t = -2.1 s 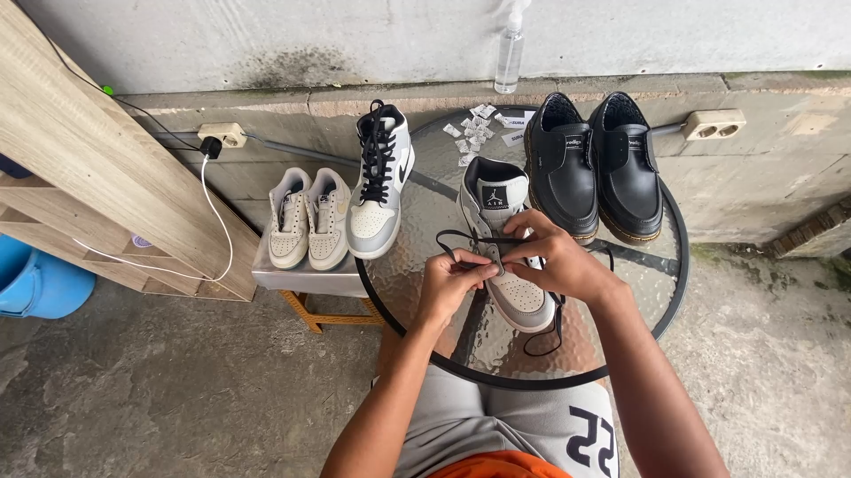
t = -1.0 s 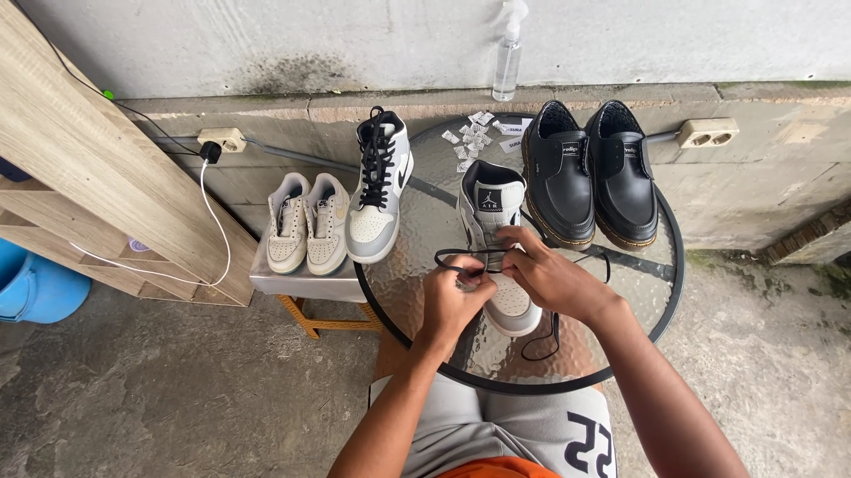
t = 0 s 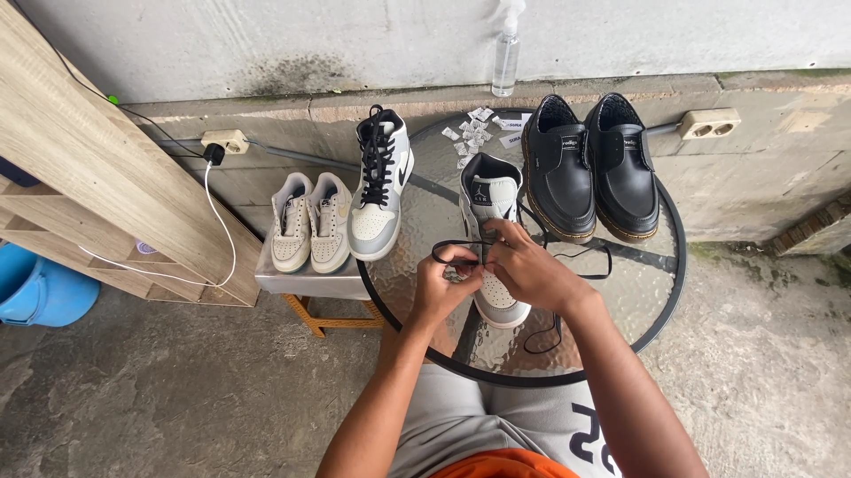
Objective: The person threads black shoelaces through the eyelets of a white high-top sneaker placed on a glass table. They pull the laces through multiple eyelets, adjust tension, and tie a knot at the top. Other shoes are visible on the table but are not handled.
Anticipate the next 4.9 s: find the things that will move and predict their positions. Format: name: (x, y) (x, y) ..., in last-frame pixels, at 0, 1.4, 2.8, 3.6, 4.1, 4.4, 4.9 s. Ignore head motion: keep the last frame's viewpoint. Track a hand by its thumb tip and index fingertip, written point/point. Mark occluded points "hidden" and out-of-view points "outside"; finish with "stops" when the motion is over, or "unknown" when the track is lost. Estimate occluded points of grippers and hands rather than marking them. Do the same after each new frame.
black shoelace: (479, 251) (486, 264) (491, 272) (501, 272) (493, 265) (507, 279) (503, 275)
left hand: (486, 271)/(476, 261) (480, 269)/(470, 259) (477, 268)/(471, 259) (479, 275)/(476, 256) (439, 245)/(446, 236) (480, 234)/(485, 221) (467, 234)/(470, 198)
right hand: (488, 271)/(490, 264) (491, 290)/(496, 274) (500, 288)/(504, 280) (509, 234)/(501, 236) (511, 227)/(510, 230) (492, 220)/(492, 228) (491, 215)/(493, 222)

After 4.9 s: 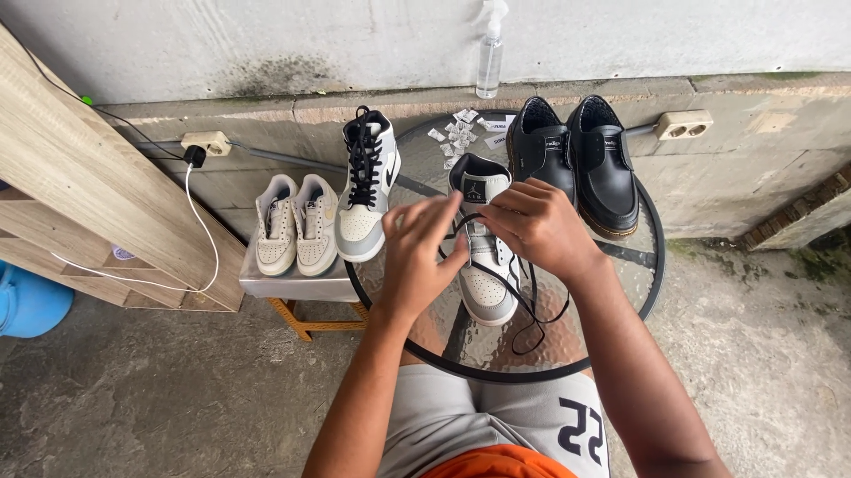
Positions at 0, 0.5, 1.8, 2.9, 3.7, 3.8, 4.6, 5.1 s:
black shoelace: (495, 271) (497, 271) (483, 266) (450, 261) (485, 269) (482, 268) (461, 259) (458, 259)
left hand: (459, 232)/(461, 195) (464, 216)/(467, 209) (448, 211)/(460, 209) (372, 191)/(381, 177) (478, 210)/(480, 200) (472, 210)/(474, 201) (437, 229)/(446, 171) (438, 202)/(445, 189)

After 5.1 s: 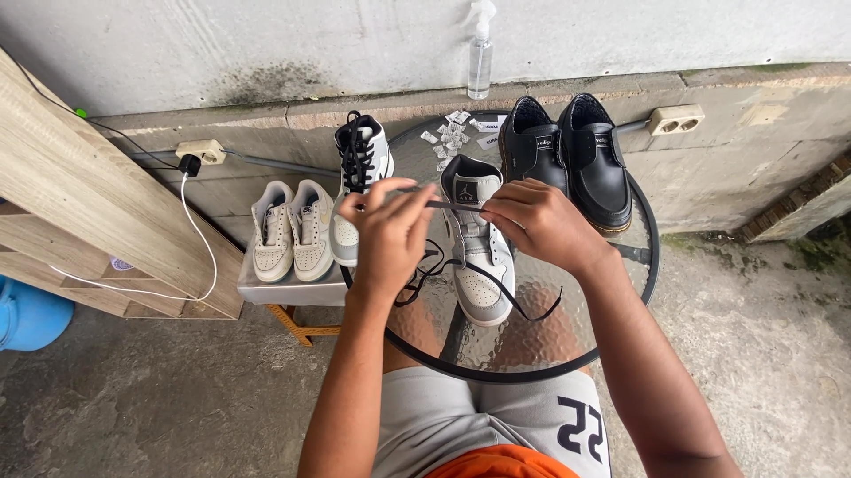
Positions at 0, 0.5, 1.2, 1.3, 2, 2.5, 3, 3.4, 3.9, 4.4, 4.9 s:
black shoelace: (449, 260) (447, 258) (477, 270) (483, 272) (482, 274) (484, 275) (488, 278) (491, 278) (491, 276) (469, 263) (471, 266)
left hand: (429, 204)/(434, 190) (362, 180)/(368, 171) (484, 241)/(479, 247) (490, 250)/(484, 250) (482, 257)/(492, 246) (484, 259)/(491, 245) (486, 263)/(491, 254) (487, 264)/(491, 255) (482, 266)/(483, 261) (427, 254)/(431, 249) (447, 252)/(447, 252)
right hand: (486, 214)/(487, 217) (498, 235)/(497, 236) (514, 244)/(513, 236) (510, 249)/(509, 241) (505, 256)/(504, 251) (503, 260)/(503, 258) (507, 259)/(505, 251) (505, 261)/(502, 252) (495, 266)/(494, 252) (493, 266)/(492, 255) (490, 274)/(489, 254)

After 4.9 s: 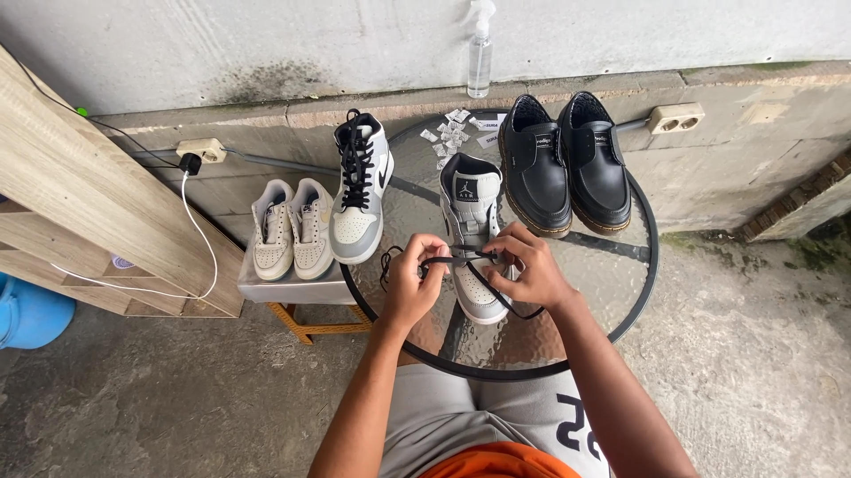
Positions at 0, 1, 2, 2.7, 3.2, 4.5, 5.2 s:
black shoelace: (468, 263) (481, 274) (480, 276) (480, 277) (480, 270) (488, 275) (486, 274)
left hand: (444, 249)/(444, 249) (470, 256)/(472, 257) (477, 254)/(478, 248) (483, 257)/(481, 254) (468, 250)/(471, 255) (485, 258)/(483, 260) (480, 254)/(480, 262)

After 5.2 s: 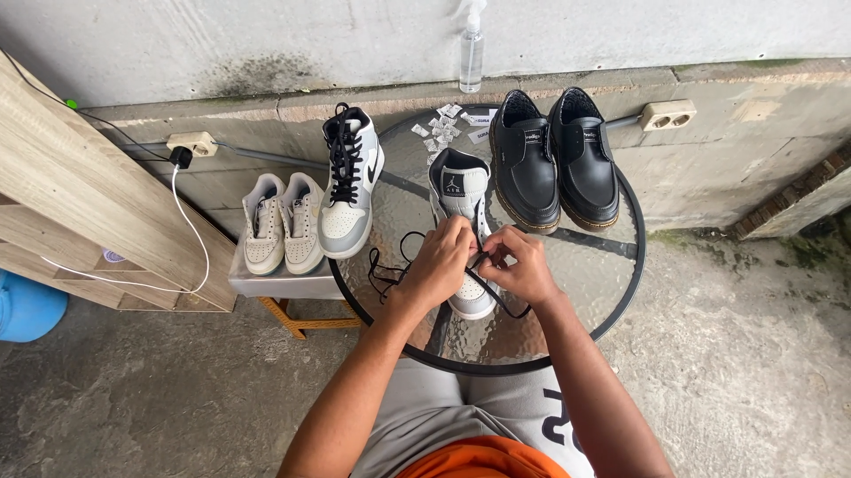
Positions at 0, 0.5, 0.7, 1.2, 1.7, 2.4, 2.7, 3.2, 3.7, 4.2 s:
black shoelace: (473, 268) (456, 261) (449, 259) (446, 259) (451, 262) (443, 259) (437, 261) (426, 261) (422, 256) (424, 252)
left hand: (467, 248)/(467, 256) (434, 246)/(432, 250) (418, 239)/(419, 241) (410, 232)/(410, 218) (423, 246)/(424, 222) (409, 251)/(412, 243) (429, 263)/(430, 251) (410, 238)/(417, 235) (391, 200)/(402, 194) (395, 167)/(407, 142)
right hand: (484, 259)/(486, 249) (479, 259)/(477, 251) (479, 258)/(476, 253) (475, 261)/(473, 256) (486, 269)/(494, 266) (474, 260)/(486, 260) (449, 249)/(446, 233) (457, 262)/(446, 242) (468, 245)/(447, 224) (462, 248)/(443, 223)

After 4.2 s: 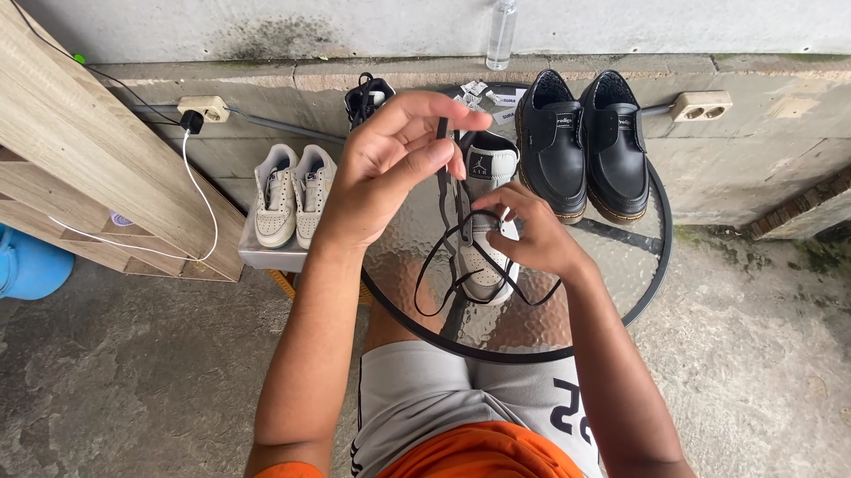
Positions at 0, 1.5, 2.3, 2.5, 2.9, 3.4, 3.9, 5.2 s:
black shoelace: (460, 239) (442, 265) (483, 252) (487, 254) (509, 263) (520, 260) (497, 269) (507, 265)
left hand: (450, 147)/(464, 121) (397, 281)/(414, 274) (411, 244)/(421, 247) (429, 238)/(435, 239) (495, 269)/(495, 262) (501, 266)/(499, 271) (493, 214)/(504, 205) (504, 215)/(517, 221)
right hand: (492, 236)/(474, 209) (465, 290)/(466, 279) (579, 196)/(579, 194) (569, 193)/(568, 191) (575, 194)/(573, 193) (587, 194)/(586, 194) (587, 182)/(588, 181) (533, 210)/(536, 174)

